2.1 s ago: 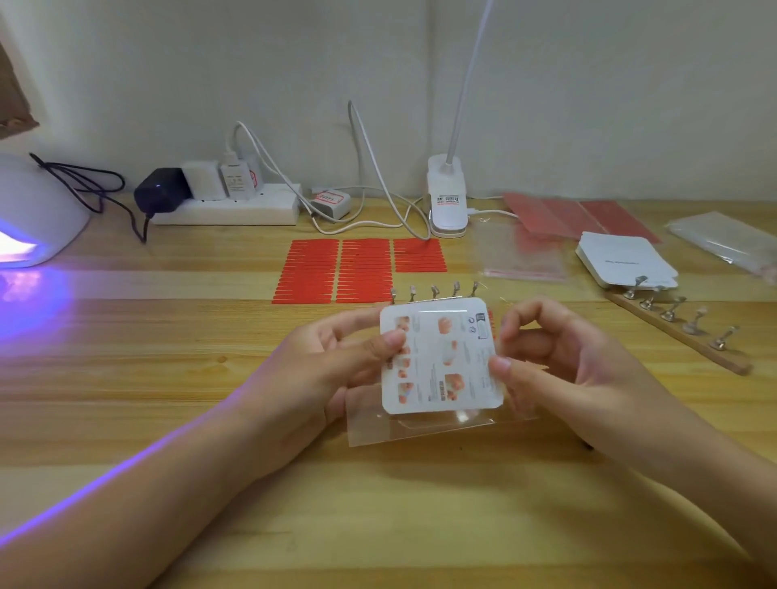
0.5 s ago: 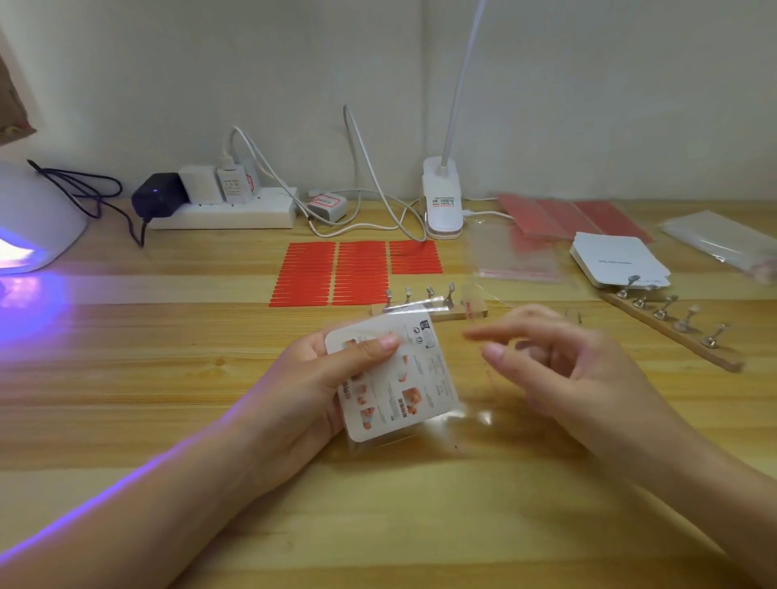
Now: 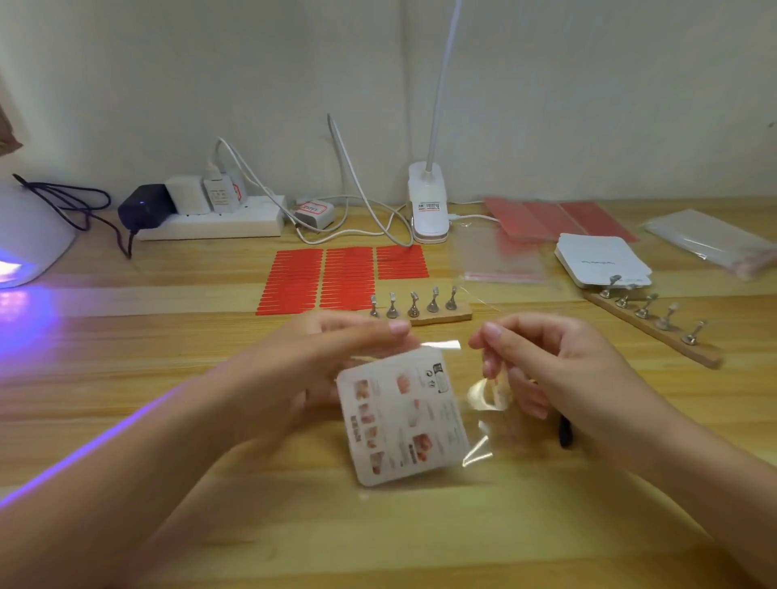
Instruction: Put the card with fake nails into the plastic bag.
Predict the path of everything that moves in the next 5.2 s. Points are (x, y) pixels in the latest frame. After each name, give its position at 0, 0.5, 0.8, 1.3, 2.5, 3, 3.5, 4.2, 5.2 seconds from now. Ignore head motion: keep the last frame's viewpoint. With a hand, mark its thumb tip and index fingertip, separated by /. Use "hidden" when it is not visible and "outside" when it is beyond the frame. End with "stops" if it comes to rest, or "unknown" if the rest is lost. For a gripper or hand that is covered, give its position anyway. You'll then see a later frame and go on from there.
white card with pink fake nails: (402, 417) (439, 467) (442, 462) (441, 464) (457, 458) (463, 456) (474, 417) (477, 409) (468, 412)
clear plastic bag: (413, 414) (443, 462) (445, 459) (445, 461) (454, 454) (462, 452) (472, 408) (474, 399) (467, 402)
thin clear adhesive liner strip: hidden hidden hidden hidden (473, 339) (490, 309) (647, 266) hidden (651, 190)
left hand: (419, 342)/(428, 355) (477, 365)/(478, 379) (469, 362)/(481, 369) (471, 363)/(482, 369) (469, 350)/(470, 367) (470, 350)/(463, 366) (446, 329)/(445, 346) (441, 319)/(445, 334) (437, 323)/(445, 333)
right hand: (475, 329)/(462, 353) (473, 352)/(469, 340) (465, 365)/(456, 358) (471, 359)/(470, 369) (476, 329)/(475, 338) (495, 312)/(492, 334) (710, 204)/(699, 214) (501, 237)/(496, 254) (718, 195)/(677, 180)

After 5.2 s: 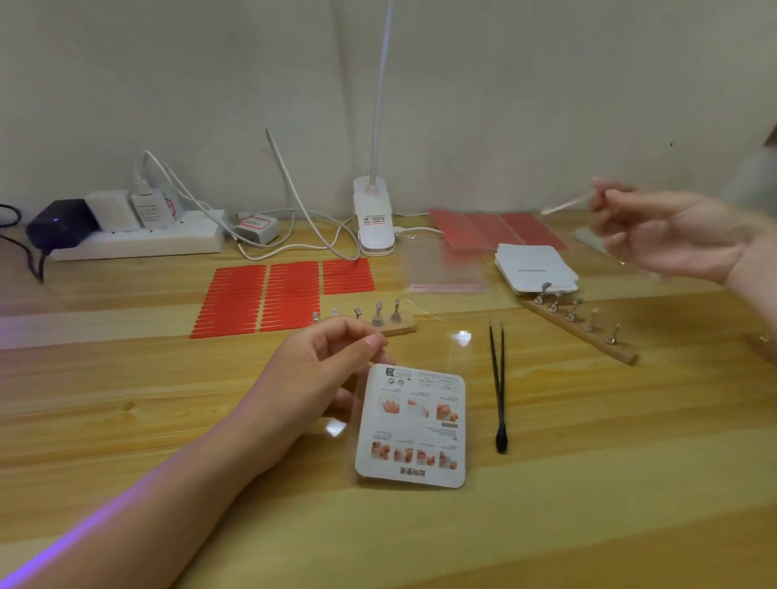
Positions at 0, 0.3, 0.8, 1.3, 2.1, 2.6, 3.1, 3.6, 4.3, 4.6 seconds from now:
white card with pink fake nails: (412, 425) (411, 425) (411, 426) (419, 408) (417, 396) (416, 398) (417, 410) (416, 405) (406, 398) (406, 400)
clear plastic bag: (410, 415) (411, 416) (411, 417) (415, 398) (415, 388) (413, 392) (415, 404) (413, 400) (406, 395) (406, 400)
thin clear adhesive liner strip: (566, 205) (632, 297) hidden hidden hidden hidden hidden hidden hidden hidden
left hand: (378, 338)/(387, 347) (384, 342)/(391, 348) (383, 342)/(392, 346) (376, 331)/(385, 341) (396, 355)/(399, 322) (394, 363)/(395, 349) (399, 372)/(396, 359) (388, 365)/(397, 359) (359, 357)/(374, 347) (341, 361)/(374, 374)
right hand: (619, 211)/(589, 196) (642, 281)/(630, 269) (637, 201)/(617, 229) (477, 256)/(481, 223) (444, 330)/(442, 334) (433, 354)/(418, 318) (426, 364)/(415, 352) (436, 357)/(423, 351) (441, 353)/(418, 341) (449, 357)/(425, 349)

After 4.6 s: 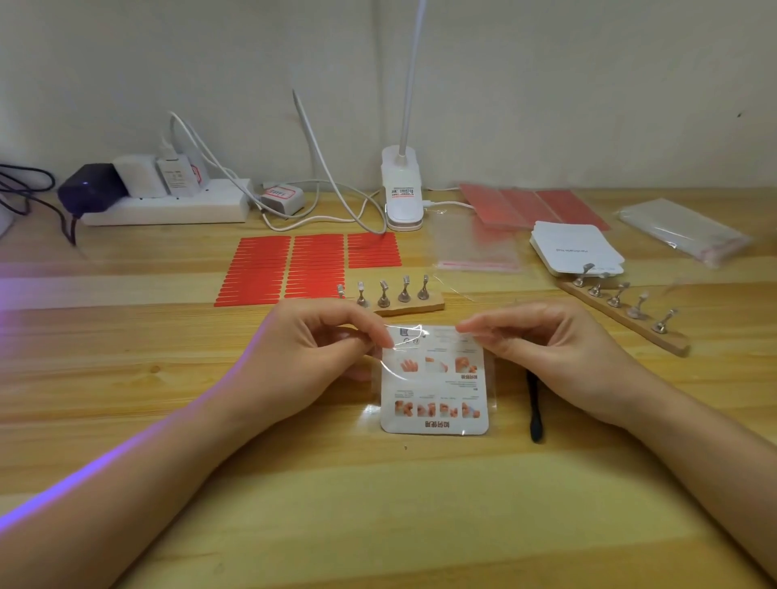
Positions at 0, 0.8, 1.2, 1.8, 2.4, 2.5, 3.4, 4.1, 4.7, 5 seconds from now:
white card with pink fake nails: (433, 380) (424, 391) (426, 400) (436, 415) (421, 426) (424, 421) (449, 340) (437, 319) (422, 340) (433, 333)
clear plastic bag: (433, 380) (424, 391) (426, 400) (436, 415) (421, 426) (424, 421) (449, 340) (437, 319) (422, 340) (433, 333)
left hand: (365, 337)/(400, 351) (411, 315)/(428, 356) (411, 347)/(428, 375) (414, 362)/(433, 382) (439, 363)/(443, 394) (440, 364)/(442, 393) (397, 316)/(415, 308) (389, 294)/(403, 298) (399, 359)/(415, 341) (386, 360)/(428, 329)
right hand: (481, 337)/(455, 327) (466, 344)/(474, 378) (468, 346)/(461, 382) (439, 344)/(429, 372) (430, 373)/(434, 385) (428, 368)/(435, 380) (437, 352)/(418, 330) (482, 304)/(441, 323) (479, 324)/(448, 329) (493, 318)/(462, 321)

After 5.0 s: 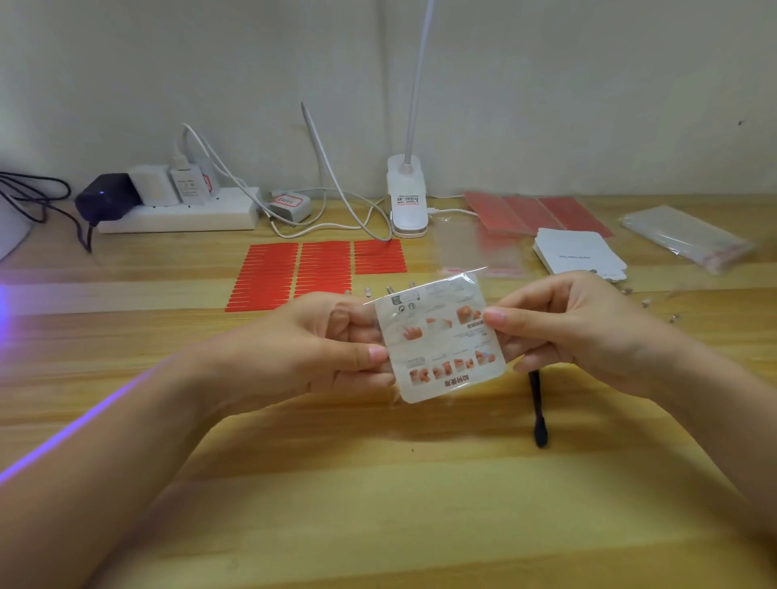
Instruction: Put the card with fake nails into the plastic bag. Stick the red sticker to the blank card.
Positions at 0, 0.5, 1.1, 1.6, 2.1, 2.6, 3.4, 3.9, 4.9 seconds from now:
white card with pink fake nails: (439, 338) (423, 333) (443, 355) (439, 374) (430, 361) (441, 342) (452, 322) (481, 309) outside
clear plastic bag: (439, 338) (427, 333) (443, 355) (439, 374) (432, 361) (443, 342) (452, 322) (481, 309) outside
left hand: (394, 363)/(434, 334) (386, 292)/(411, 335) (392, 325)/(397, 329) (396, 318)/(402, 357) (387, 312)/(396, 335) (401, 343)/(407, 370) (428, 326)/(410, 386) (428, 350)/(374, 403) (412, 321)/(394, 375)
right hand: (498, 323)/(467, 326) (479, 322)/(469, 302) (485, 309)/(471, 320) (479, 318)/(480, 353) (463, 340)/(453, 370) (484, 319)/(468, 354) (491, 312)/(475, 353) (506, 286)/(548, 336) outside

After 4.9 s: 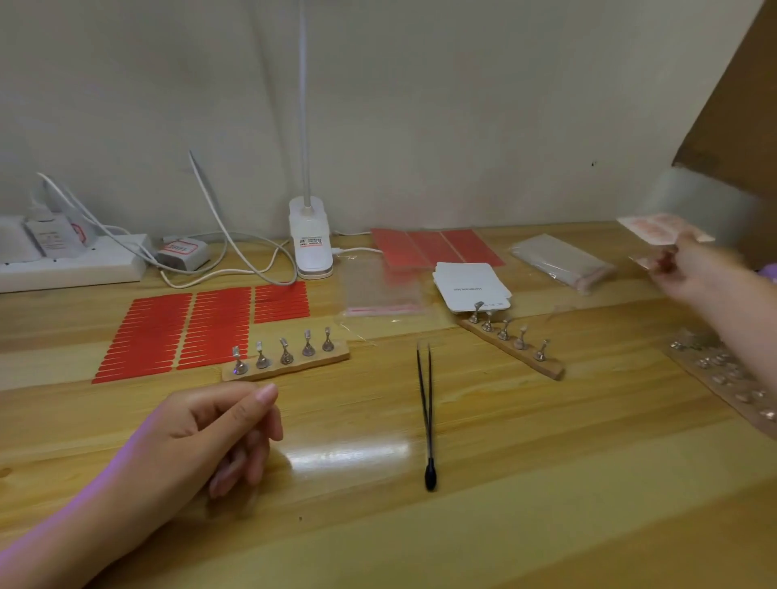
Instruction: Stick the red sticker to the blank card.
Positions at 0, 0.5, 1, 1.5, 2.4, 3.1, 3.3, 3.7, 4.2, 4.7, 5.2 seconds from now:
white card with pink fake nails: (664, 230) (685, 264) (671, 264) (673, 273) (673, 273) (673, 273) (673, 273) hidden hidden hidden hidden
clear plastic bag: (664, 230) (685, 264) (671, 264) (673, 273) (673, 273) (673, 273) (673, 273) hidden hidden hidden hidden
blank white Handmade Nail card: (472, 284) (472, 284) (472, 284) (472, 284) (477, 266) (345, 335) (298, 387) (312, 408) (316, 453) (300, 363) (313, 440)
left hand: (284, 383)/(278, 438) (266, 404)/(278, 426) (291, 404)/(305, 424) (289, 404)/(304, 426) (291, 397)/(302, 429) (287, 378)/(309, 367) (296, 380)/(301, 396) (282, 395)/(297, 391) (278, 403)/(292, 408) (277, 394)/(278, 376) (255, 372)/(226, 405)
right hand: (676, 229)/(658, 238) (677, 270)/(664, 269) (662, 267)/(648, 273) (448, 259)/(462, 260) (444, 264)/(476, 242) (293, 369)/(316, 275) (245, 438)/(263, 327) (325, 362)/(315, 360) (296, 371)/(284, 392) (329, 351)/(323, 345) (314, 387)/(301, 388)

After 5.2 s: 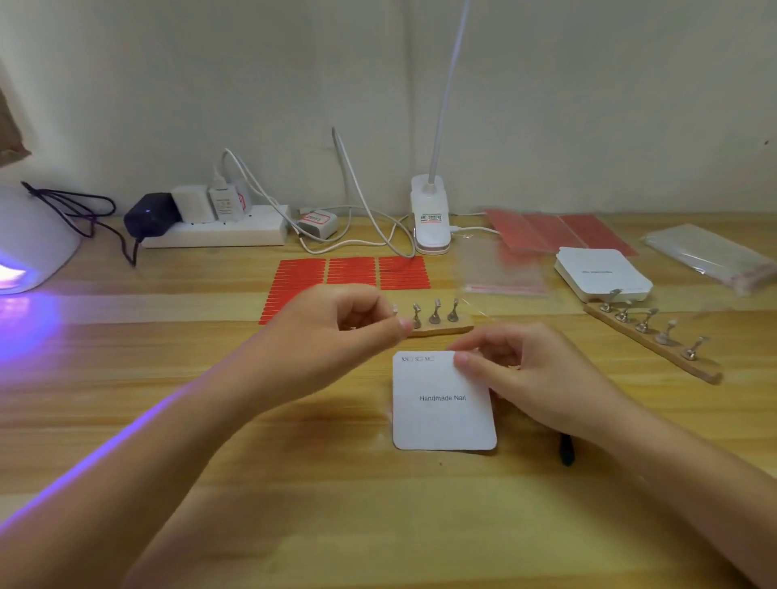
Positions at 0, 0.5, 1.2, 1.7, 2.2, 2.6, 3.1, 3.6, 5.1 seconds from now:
black tweezers: (566, 448) (566, 448) (576, 407) (490, 239) (453, 258) (447, 258) (417, 266) (411, 263) (508, 244)
red sticker strip: hidden hidden hidden (393, 283) (393, 283) (393, 283) (393, 283) (393, 283) (430, 257)
left hand: (422, 324)/(391, 351) (423, 419)/(428, 377) (349, 281)/(363, 276) (361, 291)/(375, 282) stops
right hand: (450, 351)/(437, 350) (483, 326)/(463, 322) (607, 380)/(600, 376) (451, 250)/(459, 251) (428, 280)/(440, 281) (422, 280)/(435, 281) (397, 284)/(408, 284) (399, 280)/(405, 282) (482, 242)/(494, 235)

